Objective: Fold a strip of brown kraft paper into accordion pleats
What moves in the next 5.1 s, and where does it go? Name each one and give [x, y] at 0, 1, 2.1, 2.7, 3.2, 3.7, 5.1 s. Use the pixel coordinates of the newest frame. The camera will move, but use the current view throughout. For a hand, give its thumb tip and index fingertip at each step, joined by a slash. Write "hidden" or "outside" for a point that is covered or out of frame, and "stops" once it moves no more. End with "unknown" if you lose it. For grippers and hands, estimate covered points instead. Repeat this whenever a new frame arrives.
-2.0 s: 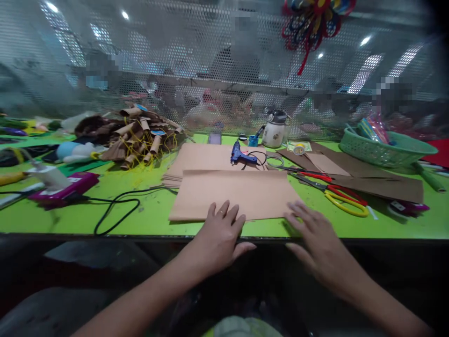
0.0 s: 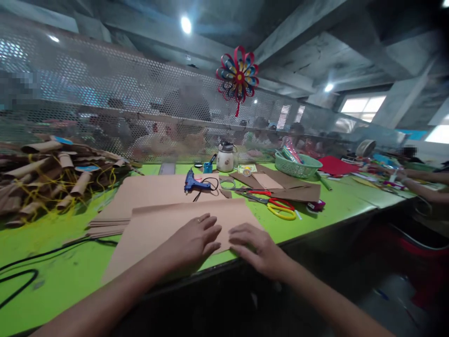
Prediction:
brown kraft paper strip: [188, 229] [188, 229] [189, 231] [201, 230] stops
red and black utility knife: [260, 193] [270, 202] [287, 238] [289, 247] [293, 249] [295, 252] [293, 258]
right hand: [237, 246]/[230, 237] [274, 205]/[267, 202] [286, 243]/[275, 230] [296, 252]/[283, 239] [296, 253]/[281, 241] [297, 260]/[283, 245] [295, 266]/[289, 258]

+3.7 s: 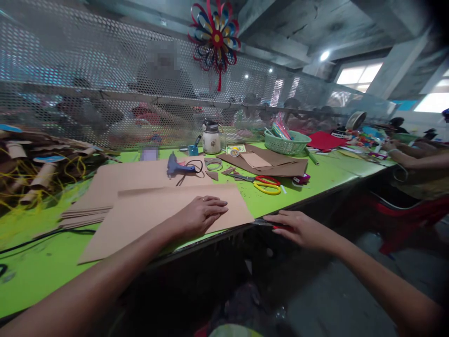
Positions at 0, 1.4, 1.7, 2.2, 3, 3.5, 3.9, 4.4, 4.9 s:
brown kraft paper strip: [179, 214] [177, 216] [177, 215] [181, 223] [183, 221] [182, 222] stops
red and black utility knife: [275, 225] [272, 231] [266, 229] [272, 226] [271, 228] [264, 230] [261, 236] [259, 236] [247, 239]
left hand: [222, 215]/[231, 211] [221, 215]/[231, 211] [222, 216]/[231, 211] [233, 212]/[231, 214] [207, 225]/[217, 218] stops
right hand: [276, 231]/[264, 220] [274, 237]/[269, 230] [265, 234]/[261, 228] [269, 232]/[264, 224] [269, 233]/[264, 226] [262, 236]/[258, 230] [259, 242]/[255, 236] [259, 241]/[256, 235] [249, 245]/[246, 239]

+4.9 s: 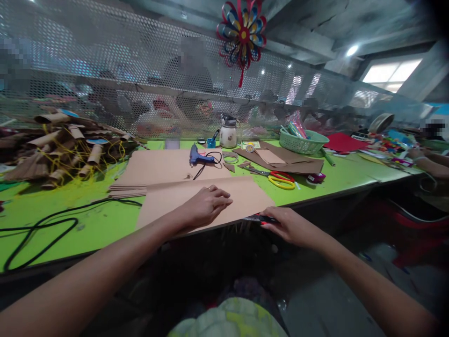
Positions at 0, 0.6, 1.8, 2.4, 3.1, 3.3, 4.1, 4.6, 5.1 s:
red and black utility knife: [265, 220] [247, 225] [228, 233] [212, 238] [195, 244] [192, 245] [195, 244] [186, 247] [166, 285]
left hand: [229, 206]/[236, 204] [229, 207]/[235, 204] [179, 213]/[188, 210] [178, 215]/[188, 209] [178, 215]/[187, 211] [178, 215]/[188, 211] [165, 219]/[174, 218] stops
right hand: [265, 227]/[262, 222] [245, 234]/[244, 228] [227, 240]/[226, 235] [212, 246]/[211, 241] [195, 251]/[195, 248] [191, 255]/[191, 250] [196, 254]/[196, 248] [186, 257]/[188, 253] [173, 295]/[168, 283]

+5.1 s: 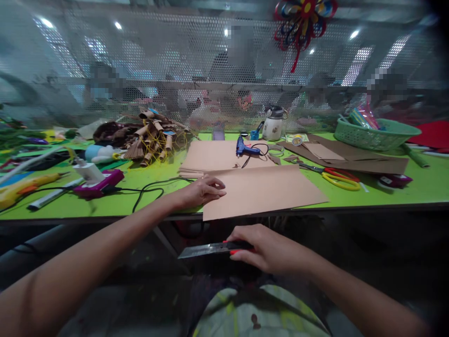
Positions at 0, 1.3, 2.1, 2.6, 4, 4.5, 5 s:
brown kraft paper strip: [261, 190] [257, 193] [266, 175] [269, 176] outside [320, 156] [245, 161]
brown kraft paper strip: hidden hidden [222, 189] [223, 186] hidden [320, 153] [320, 153]
red and black utility knife: [230, 248] [309, 156] [309, 156] [309, 156] hidden hidden hidden
left hand: [220, 197]/[227, 197] [224, 178]/[222, 170] [211, 155]/[208, 161] [210, 153]/[206, 158] unknown
right hand: [238, 257]/[232, 248] [291, 187]/[292, 180] [310, 169]/[311, 172] [310, 169]/[310, 171] outside [354, 157]/[351, 161] [279, 178]/[273, 167]

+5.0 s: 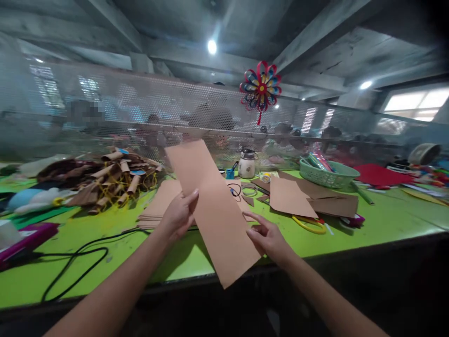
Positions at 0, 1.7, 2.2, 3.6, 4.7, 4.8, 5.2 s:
brown kraft paper strip: [214, 211] [232, 252] stops
left hand: [202, 192]/[204, 185] [218, 201]/[217, 208] [225, 197]/[226, 195] [225, 200]/[219, 197] [225, 201]/[227, 194] [224, 201]/[226, 195] [221, 203]/[224, 196]
right hand: [248, 231]/[244, 215] [224, 206]/[223, 210] [234, 198]/[234, 199] [231, 200]/[230, 196] stops

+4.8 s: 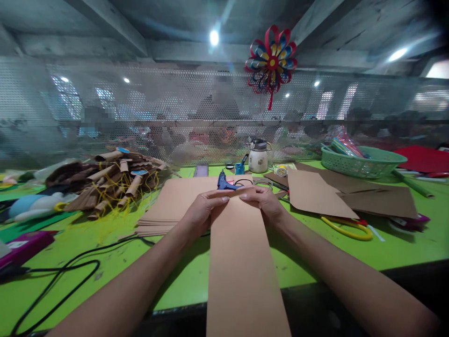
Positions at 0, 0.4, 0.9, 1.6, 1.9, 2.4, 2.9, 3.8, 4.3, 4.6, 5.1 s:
left hand: [232, 201]/[234, 192] [228, 203]/[231, 195] [227, 204]/[231, 197] [223, 209]/[233, 202] [232, 200]/[231, 202] [236, 207]/[228, 216] stops
right hand: [241, 198]/[239, 191] [242, 198]/[240, 194] [244, 201]/[242, 196] [245, 202]/[242, 200] [242, 205]/[237, 205] [242, 209]/[234, 199] [237, 208]/[242, 214] [236, 210]/[241, 215] [237, 209]/[246, 216] [239, 209]/[250, 215] [240, 206]/[253, 212]

